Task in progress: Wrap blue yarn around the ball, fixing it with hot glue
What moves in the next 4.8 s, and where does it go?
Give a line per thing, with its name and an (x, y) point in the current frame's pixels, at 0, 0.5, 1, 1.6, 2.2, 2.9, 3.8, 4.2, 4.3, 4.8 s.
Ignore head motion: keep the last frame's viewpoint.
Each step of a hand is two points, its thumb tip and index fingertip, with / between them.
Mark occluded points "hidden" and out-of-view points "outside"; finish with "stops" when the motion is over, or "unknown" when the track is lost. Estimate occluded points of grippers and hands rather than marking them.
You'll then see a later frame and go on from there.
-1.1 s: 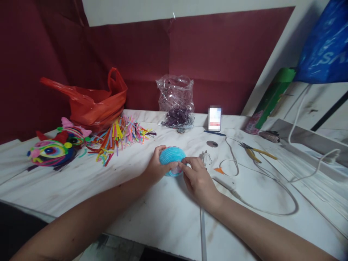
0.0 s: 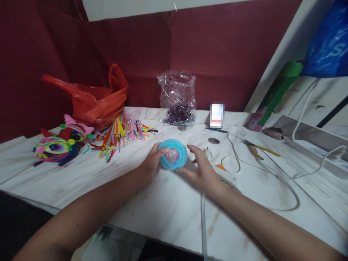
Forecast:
ball wrapped in blue yarn: (172, 154) (177, 157) (181, 151) (180, 153) (178, 155) (174, 159) (175, 159) (174, 157) (174, 156) (180, 159)
left hand: (169, 149)/(167, 145) (171, 148)/(171, 147) (179, 159)/(169, 145) (176, 157)/(168, 147) (176, 157)/(169, 147) (174, 156)/(170, 147) (177, 161)/(171, 147) (178, 165)/(169, 142) (177, 168)/(172, 142) (181, 179)/(175, 144)
right hand: (179, 168)/(186, 147) (179, 167)/(186, 146) (188, 155)/(187, 146) (182, 164)/(188, 147) (181, 169)/(188, 146) (183, 171)/(182, 150) (184, 171)/(182, 149) (185, 172)/(183, 149) (183, 169)/(185, 147) (187, 162)/(186, 148)

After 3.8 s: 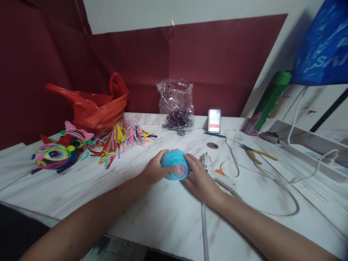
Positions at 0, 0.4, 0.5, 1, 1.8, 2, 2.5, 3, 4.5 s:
left hand: (177, 166)/(171, 152) (178, 171)/(169, 147) (177, 174)/(172, 147) (181, 184)/(175, 149) (171, 160)/(169, 152) (173, 163)/(169, 151) (176, 164)/(171, 153) (176, 164)/(170, 153) (170, 155)/(167, 151)
right hand: (184, 176)/(182, 154) (185, 177)/(183, 154) (183, 174)/(185, 152) (187, 168)/(186, 153) (180, 175)/(185, 156) (182, 170)/(186, 155) (186, 171)/(182, 160) (186, 172)/(176, 168) (189, 173)/(182, 158)

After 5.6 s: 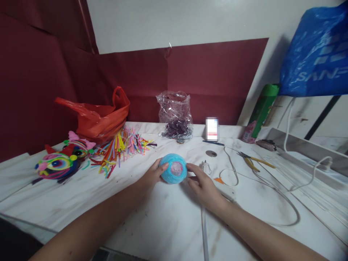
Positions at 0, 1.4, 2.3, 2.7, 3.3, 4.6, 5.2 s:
white hot glue gun: (213, 182) (213, 182) (213, 182) (213, 182) (213, 182) (209, 172) (200, 185)
left hand: (169, 163)/(169, 159) (174, 168)/(171, 163) (178, 177)/(169, 157) (176, 176)/(171, 160) (179, 180)/(170, 161) (174, 173)/(164, 156) (175, 177)/(164, 156)
right hand: (190, 179)/(183, 167) (183, 178)/(186, 162) (184, 179)/(186, 159) (180, 186)/(187, 160) (181, 187)/(184, 163) (212, 181)/(204, 188) (205, 195)/(200, 197)

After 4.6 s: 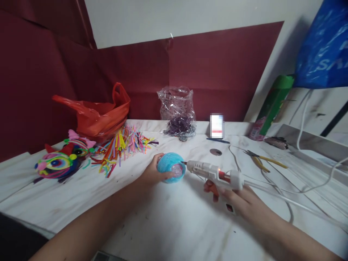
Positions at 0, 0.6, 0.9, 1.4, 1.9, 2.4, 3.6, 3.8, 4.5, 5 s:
white hot glue gun: (214, 174) (204, 188) stops
right hand: (218, 184)/(208, 190) (209, 199)/(205, 202) (210, 200)/(207, 204) stops

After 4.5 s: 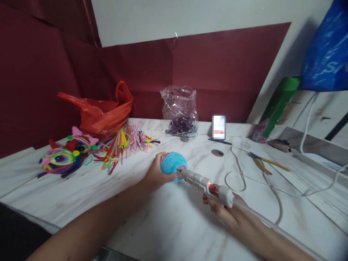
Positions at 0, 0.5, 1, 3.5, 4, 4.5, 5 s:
ball wrapped in blue yarn: (174, 167) (173, 167) (173, 167) (126, 185) (129, 185) (132, 184) (141, 172)
white hot glue gun: (206, 186) (206, 186) (207, 183) hidden hidden hidden (212, 177)
left hand: (181, 175)/(168, 155) (180, 175)/(167, 155) (180, 175)/(168, 155) (89, 223)/(143, 172) unknown
right hand: (211, 198)/(208, 204) (211, 198)/(207, 204) (212, 196)/(209, 202) (136, 149)/(135, 153) (141, 151)/(139, 151) (135, 157)/(136, 160) (140, 125)/(142, 127)

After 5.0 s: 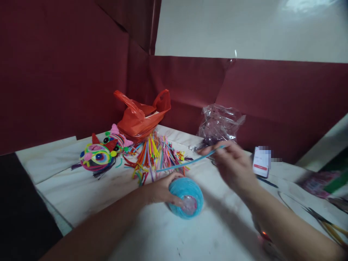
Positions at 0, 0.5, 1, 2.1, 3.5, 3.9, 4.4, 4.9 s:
ball wrapped in blue yarn: (185, 197) (205, 203) (215, 207) (211, 204) (214, 204) (214, 204) (215, 205) (214, 203)
blue pipe cleaner strand: (195, 159) (236, 214) (294, 244) (247, 223) (244, 219) stops
left hand: (184, 211)/(185, 180) (214, 224)/(202, 185) (224, 226)/(208, 185) (215, 210)/(204, 181) (221, 209)/(204, 183) (217, 208)/(203, 183) (223, 214)/(204, 184) (223, 215)/(203, 179)
right hand: (219, 148)/(215, 149) (229, 212)/(227, 218) (233, 216)/(231, 221) (234, 215)/(232, 219) (232, 211)/(233, 217) (234, 212)/(234, 217) (230, 211)/(233, 219) (232, 212)/(233, 218)

